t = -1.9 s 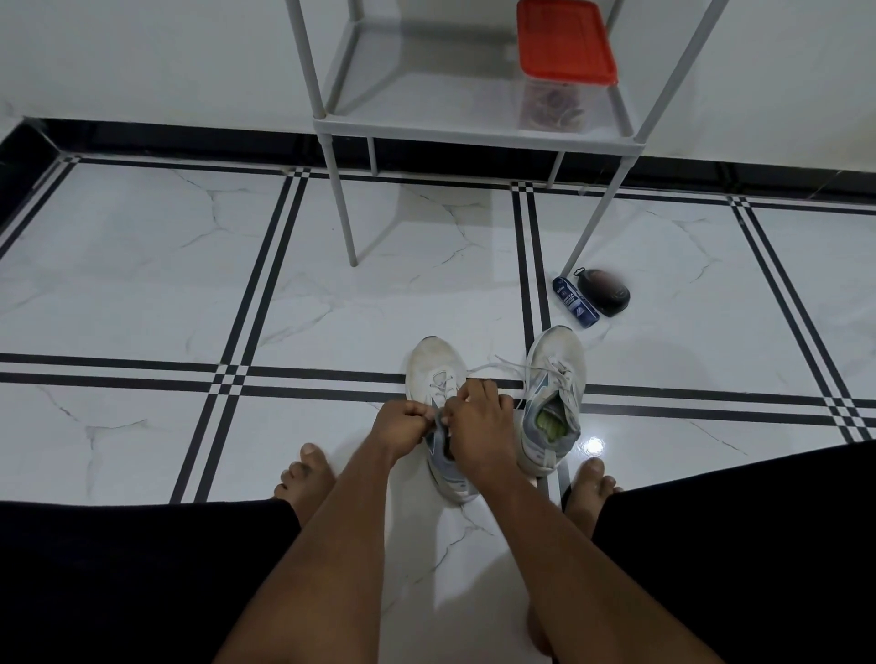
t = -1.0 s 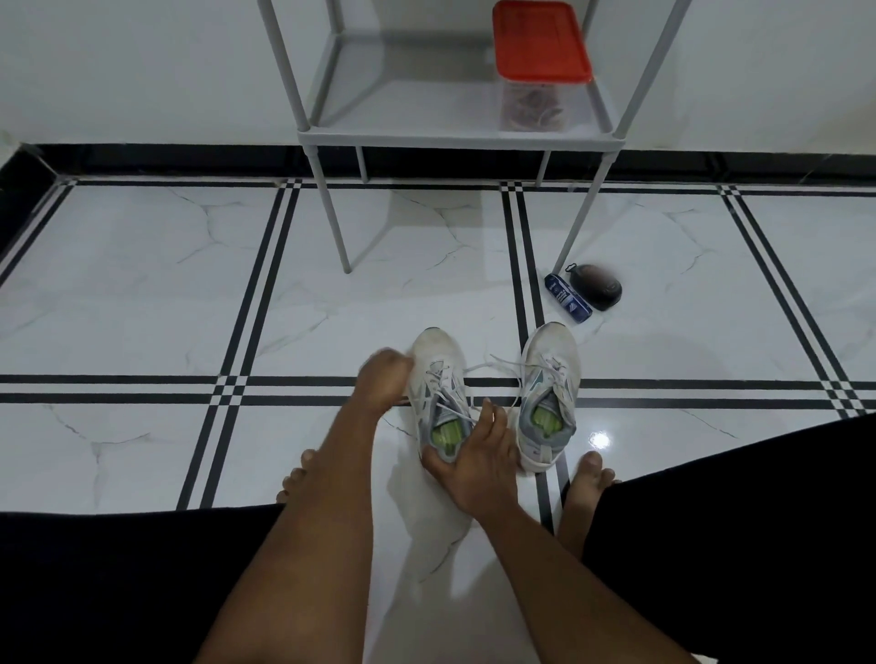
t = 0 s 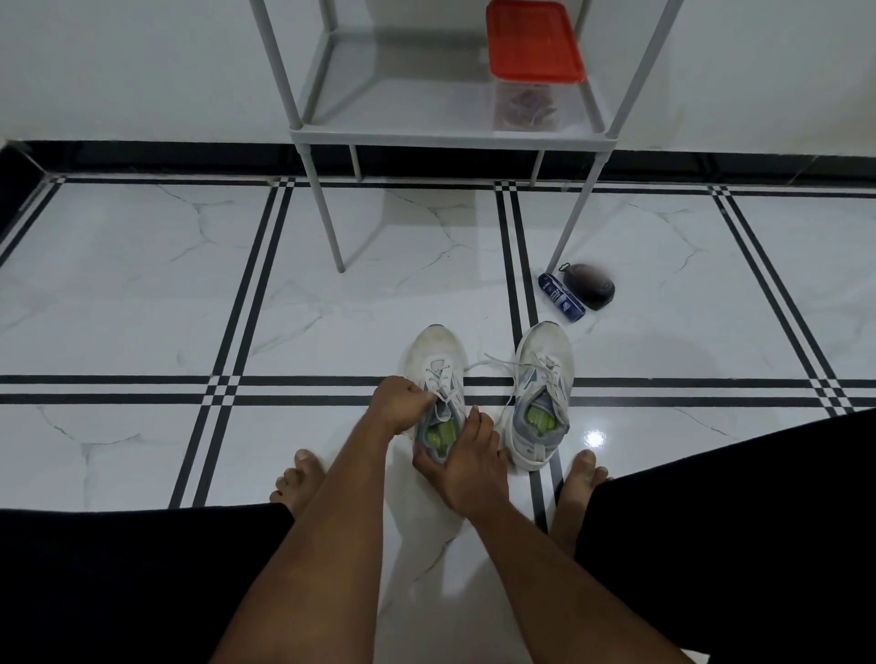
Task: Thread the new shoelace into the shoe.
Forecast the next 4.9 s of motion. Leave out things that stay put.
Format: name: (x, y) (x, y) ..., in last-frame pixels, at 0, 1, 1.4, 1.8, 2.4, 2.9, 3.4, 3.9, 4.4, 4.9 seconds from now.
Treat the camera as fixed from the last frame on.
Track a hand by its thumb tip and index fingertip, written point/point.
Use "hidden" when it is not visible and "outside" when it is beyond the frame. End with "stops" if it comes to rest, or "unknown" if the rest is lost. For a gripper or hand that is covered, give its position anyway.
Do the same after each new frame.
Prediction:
white shoelace: (439, 386) (436, 381) (439, 385) (438, 385) (440, 375) (444, 343) (453, 304) (452, 294) (448, 296) (437, 374)
left hand: (430, 398)/(423, 408) (429, 393)/(426, 411) (431, 393)/(429, 412) (425, 394)/(422, 411) (424, 322)/(437, 331) (428, 224)/(447, 239) (447, 173)/(455, 170) (446, 152)/(455, 146) (447, 149)/(452, 148) (419, 378)/(420, 394)
right hand: (415, 446)/(475, 415) (448, 383)/(478, 406) (456, 403)/(466, 411) (457, 407)/(443, 400) (462, 317)/(447, 337) (469, 246)/(449, 257) (475, 190)/(458, 199) (468, 181)/(460, 174) (466, 180)/(462, 175) (440, 371)/(454, 382)

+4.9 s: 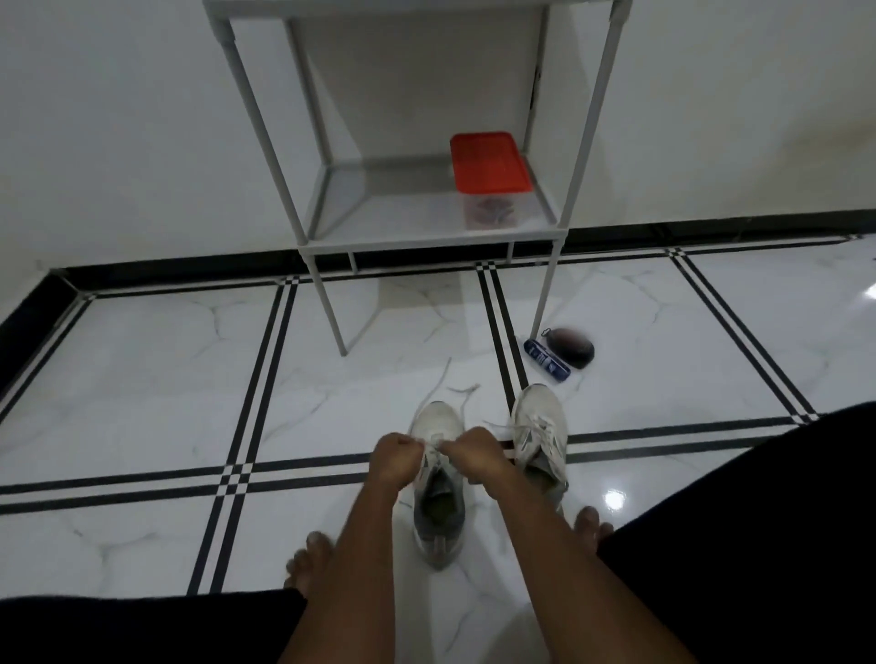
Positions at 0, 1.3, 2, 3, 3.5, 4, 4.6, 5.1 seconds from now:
left hand: (421, 450)/(423, 465) (440, 452)/(446, 448) (404, 397)/(410, 385) (430, 466)/(421, 481) (430, 446)/(436, 450) (441, 430)/(439, 438) (444, 432)/(438, 429) (449, 429)/(445, 435)
right hand: (439, 442)/(453, 451) (441, 430)/(440, 432) (452, 413)/(453, 427) (468, 470)/(465, 475) (446, 436)/(450, 445) (448, 425)/(448, 432) (451, 433)/(441, 440) (449, 427)/(452, 433)

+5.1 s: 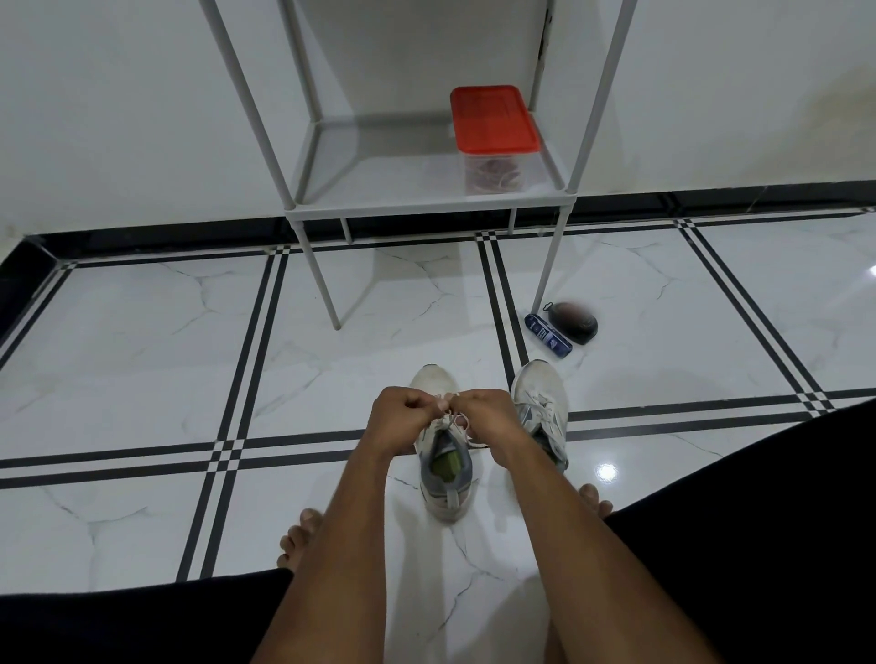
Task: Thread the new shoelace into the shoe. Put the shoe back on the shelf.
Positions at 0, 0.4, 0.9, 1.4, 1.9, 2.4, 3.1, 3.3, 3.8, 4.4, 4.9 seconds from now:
white sneaker: (443, 444) (443, 444) (443, 444) (443, 444) (443, 444) (449, 432) (464, 418) (464, 382) outside outside outside
white sneaker: (541, 423) (541, 423) (541, 423) (541, 423) (541, 423) (537, 432) (496, 432) (488, 397) (523, 43) outside (483, 356)
white shoelace: (446, 413) (443, 411) (439, 413) (431, 431) (426, 428) (437, 420) (441, 413) (431, 370) outside outside outside
left hand: (446, 405)/(442, 411) (444, 415)/(433, 431) (432, 399)/(430, 408) (377, 421)/(375, 434) (391, 430)/(385, 438) (445, 429)/(419, 430) (452, 461)/(441, 455) (442, 413)/(407, 398) (385, 79)/(365, 111) outside outside
right hand: (446, 403)/(450, 409) (448, 412)/(451, 412) (450, 405)/(453, 407) (488, 440)/(492, 441) (475, 434)/(477, 425) (538, 413)/(561, 427) (500, 405)/(499, 423) (487, 378)/(494, 390) (518, 85)/(546, 70) outside outside

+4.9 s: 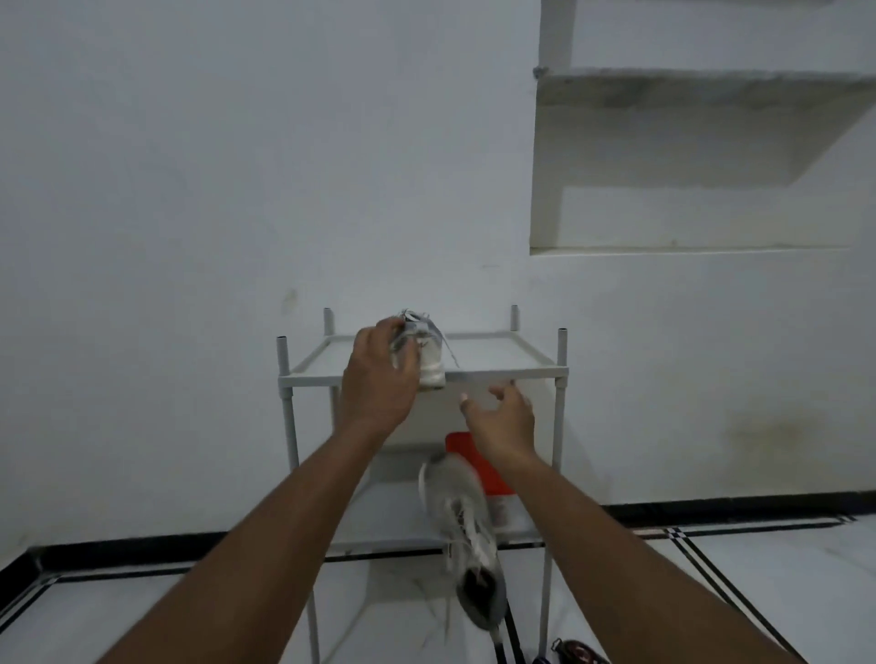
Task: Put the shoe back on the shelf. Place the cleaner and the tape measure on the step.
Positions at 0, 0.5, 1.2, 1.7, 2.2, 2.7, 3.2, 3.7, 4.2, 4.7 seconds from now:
white sneaker: (418, 349) (408, 364) (415, 651) outside outside outside (388, 584) (403, 329) (414, 342) (414, 341)
white sneaker: (464, 538) (464, 538) (464, 538) outside outside outside (459, 547) (470, 316) (466, 341) (463, 341)
white shoelace: (427, 327) (396, 330) (414, 606) outside outside outside (377, 546) (402, 287) hidden hidden
left hand: (415, 341)/(403, 320) (447, 392)/(417, 377) (427, 657)/(402, 655) outside outside outside (362, 609)/(368, 659) (389, 298)/(385, 322) (434, 343)/(399, 330) (424, 350)/(392, 335)
right hand: (465, 394)/(489, 387) (458, 399)/(451, 412) (428, 650)/(421, 655) outside outside outside (448, 601)/(493, 565) (451, 294)/(494, 315) (456, 333)/(483, 344) (463, 337)/(480, 344)

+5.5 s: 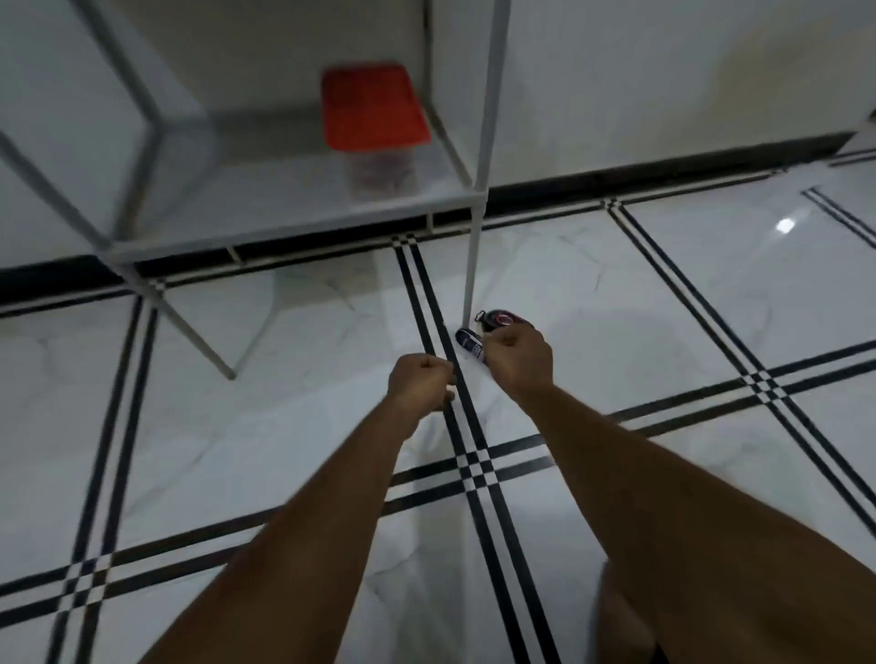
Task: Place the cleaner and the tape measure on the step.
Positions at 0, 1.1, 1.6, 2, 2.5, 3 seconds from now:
blue cleaner bottle: (472, 344) outside hidden outside outside outside
black and red tape measure: (502, 324) (625, 45) outside outside outside outside
left hand: (446, 372)/(454, 377) outside unknown
right hand: (488, 344)/(483, 354) outside unknown

